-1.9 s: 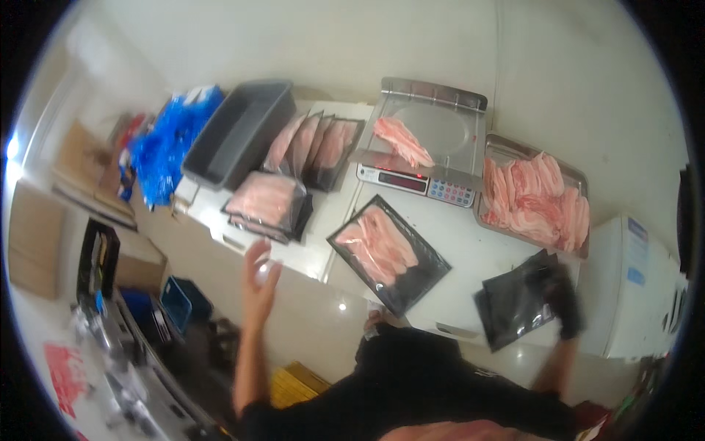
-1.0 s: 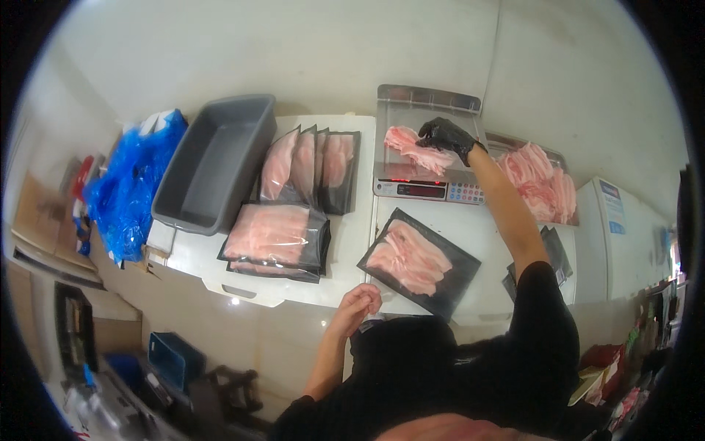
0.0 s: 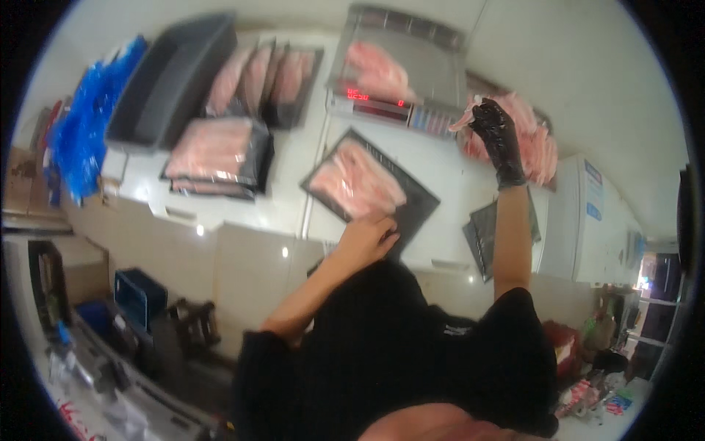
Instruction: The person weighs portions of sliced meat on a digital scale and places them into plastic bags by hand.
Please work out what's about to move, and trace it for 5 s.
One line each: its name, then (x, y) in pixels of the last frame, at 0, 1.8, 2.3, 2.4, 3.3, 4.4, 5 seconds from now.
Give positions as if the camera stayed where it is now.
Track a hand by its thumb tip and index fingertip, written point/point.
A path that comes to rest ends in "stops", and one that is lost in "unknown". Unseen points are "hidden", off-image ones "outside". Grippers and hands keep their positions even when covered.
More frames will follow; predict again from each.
black-edged plastic bag of sliced meat: (369, 191) (369, 191) (369, 191) (369, 191) (369, 191) (363, 192) (352, 194)
pork belly slice: hidden (388, 81) (406, 118) (399, 156) (456, 238) (357, 170) (358, 170)
left hand: (398, 238)/(394, 228) (321, 225)/(313, 232) (363, 187)/(374, 186) (387, 171)/(395, 167) (448, 215)/(443, 216) (425, 232)/(421, 228) (381, 234)/(364, 235)
right hand: (481, 121)/(477, 107) (392, 89)/(400, 85) (423, 135)/(424, 114) (415, 169)/(416, 144) (478, 239)/(458, 219) (374, 208)/(367, 195) (348, 189)/(343, 176)

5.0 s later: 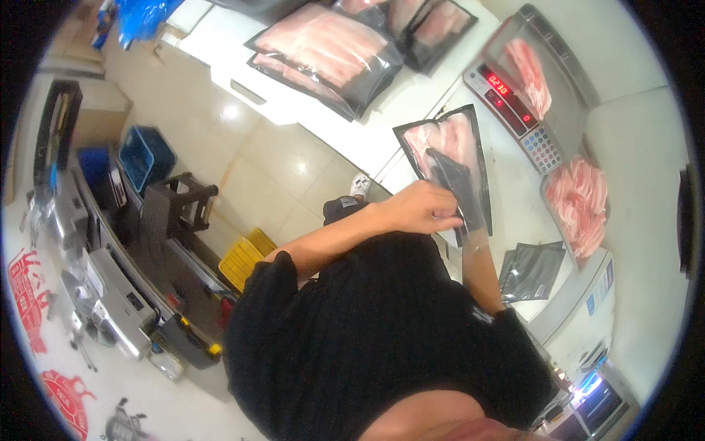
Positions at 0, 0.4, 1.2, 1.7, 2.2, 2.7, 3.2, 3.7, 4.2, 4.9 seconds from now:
small bunch of pork belly slices: hidden hidden hidden (528, 68) (524, 61) (585, 102) (536, 156) (591, 192) (550, 201) (523, 198)
pork belly slice: hidden hidden hidden hidden hidden hidden (517, 128) (554, 107) (558, 124) (558, 124)
left hand: (457, 222)/(442, 213) (422, 136)/(422, 128) (417, 128)/(416, 123) (417, 131)/(414, 129) (415, 131)/(413, 127) (413, 126)/(411, 124) (525, 144)/(529, 137) (565, 94)/(561, 81) (547, 202)/(550, 206) (520, 185)/(525, 175)
right hand: (436, 157)/(435, 142) (449, 183)/(450, 168) (553, 90)/(556, 86) (530, 71)/(540, 64) (523, 67)/(533, 56) (581, 110)/(581, 103) (544, 167)/(539, 157) (593, 200)/(605, 199) (548, 209)/(558, 204) (567, 240)/(573, 230)

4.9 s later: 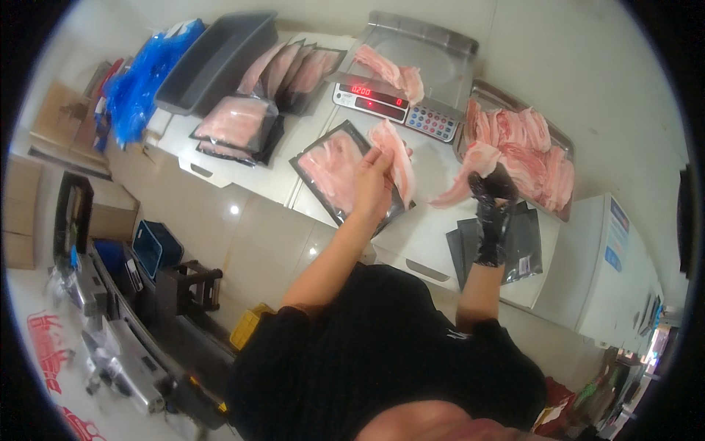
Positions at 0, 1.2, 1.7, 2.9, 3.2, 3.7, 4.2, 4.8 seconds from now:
small bunch of pork belly slices: (397, 161) (423, 187) (422, 189) (417, 211) (416, 213) (417, 202) (413, 208) (406, 207)
left hand: (394, 153)/(401, 144) (413, 184)/(419, 176) (423, 198)/(421, 176) (420, 211)/(408, 178) (424, 211)/(416, 182) (416, 192)/(413, 182) (411, 194)/(412, 192) (401, 203)/(391, 181)
right hand: (468, 173)/(474, 161) (435, 188)/(453, 150) (433, 189)/(450, 152) (418, 198)/(415, 186) (417, 197)/(417, 184) (431, 199)/(426, 190) (420, 203)/(415, 196) (413, 197)/(408, 197)

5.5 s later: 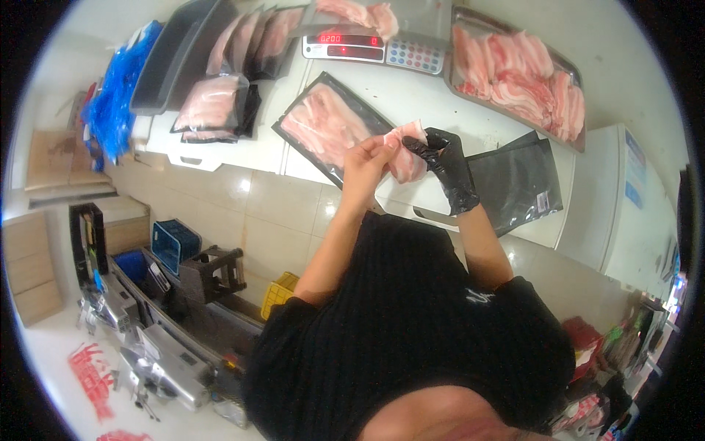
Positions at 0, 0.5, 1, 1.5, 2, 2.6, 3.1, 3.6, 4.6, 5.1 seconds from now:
black-edged plastic bag of sliced meat: (332, 129) (332, 129) (332, 129) (330, 128) (309, 123) (310, 122) (316, 123) (313, 121) (329, 126) (329, 126)
small bunch of pork belly slices: (405, 151) (418, 138) (433, 168) (364, 151) (319, 120) (312, 122) (317, 126) (307, 121) hidden hidden
pork belly slice: (382, 20) (382, 20) (382, 20) (382, 20) (382, 20) (382, 20) (382, 20) (382, 20) (382, 20) (402, 18)
left hand: (391, 141)/(398, 141) (396, 131)/(399, 129) (377, 150)/(369, 151) (380, 172)/(378, 171) (376, 177)/(372, 174) (296, 117)/(299, 111) (304, 114)/(305, 106) (307, 114)/(305, 100) (299, 111)/(303, 102) (298, 111)/(297, 106)
right hand: (407, 142)/(406, 140) (453, 151)/(421, 128) (442, 172)/(420, 156) (381, 168)/(372, 159) (345, 136)/(345, 129) (327, 119)/(333, 115) (320, 128)/(327, 112) (317, 133)/(325, 113) (414, 20)/(420, 18) (417, 28)/(426, 27)

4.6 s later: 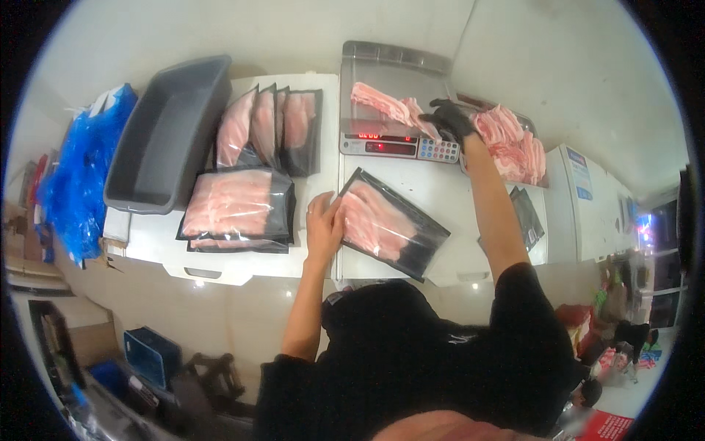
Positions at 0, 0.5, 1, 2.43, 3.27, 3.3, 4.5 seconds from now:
pork belly slice: (421, 118) (431, 114) (472, 175) (492, 222) (494, 232) (492, 231) (479, 231)
left hand: (341, 211)/(339, 200) (340, 211)/(337, 205) (461, 199)/(452, 179) (471, 217)/(467, 200) (466, 219)/(461, 219) (466, 220)/(461, 220) (452, 217)/(457, 226)
right hand: (427, 111)/(428, 107) (425, 117)/(428, 114) (465, 185)/(465, 157) (470, 214)/(465, 203) (474, 214)/(471, 208) (474, 214)/(471, 208) (467, 239)/(459, 238)

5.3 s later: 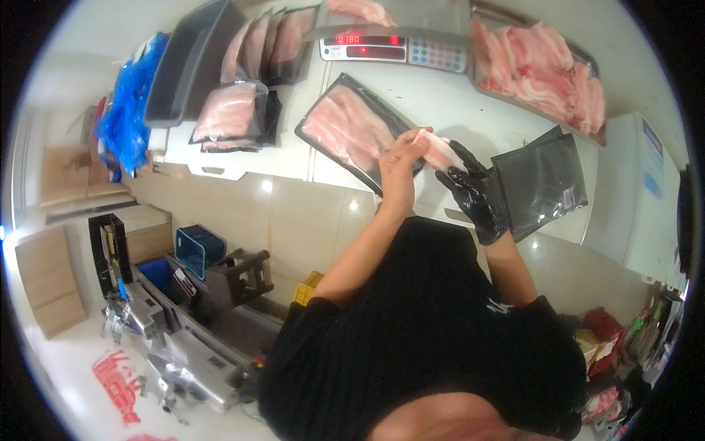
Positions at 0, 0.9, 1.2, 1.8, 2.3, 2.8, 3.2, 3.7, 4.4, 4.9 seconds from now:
black-edged plastic bag of sliced meat: (354, 130) (342, 126) (337, 122) (364, 131) (353, 130) stops
pork belly slice: (439, 152) (360, 113) (362, 110) hidden hidden hidden hidden hidden hidden hidden
pork belly slice: hidden hidden hidden hidden hidden (391, 9) (381, 7) outside (439, 110) (446, 126)
left hand: (421, 142)/(435, 147) (412, 173)/(410, 169) (399, 170)/(394, 166) (343, 109)/(341, 99) (330, 132)/(326, 126) (331, 135)/(324, 130) (332, 135)/(326, 132) (326, 127)/(322, 122) (441, 119)/(445, 105) (448, 130)/(444, 108)
right hand: (452, 169)/(448, 143) (387, 152)/(385, 139) (382, 147)/(382, 133) (405, 160)/(405, 141) (439, 36)/(440, 22) (379, 6)/outside (360, 3)/outside outside (446, 113)/(445, 85) (462, 116)/(457, 88)

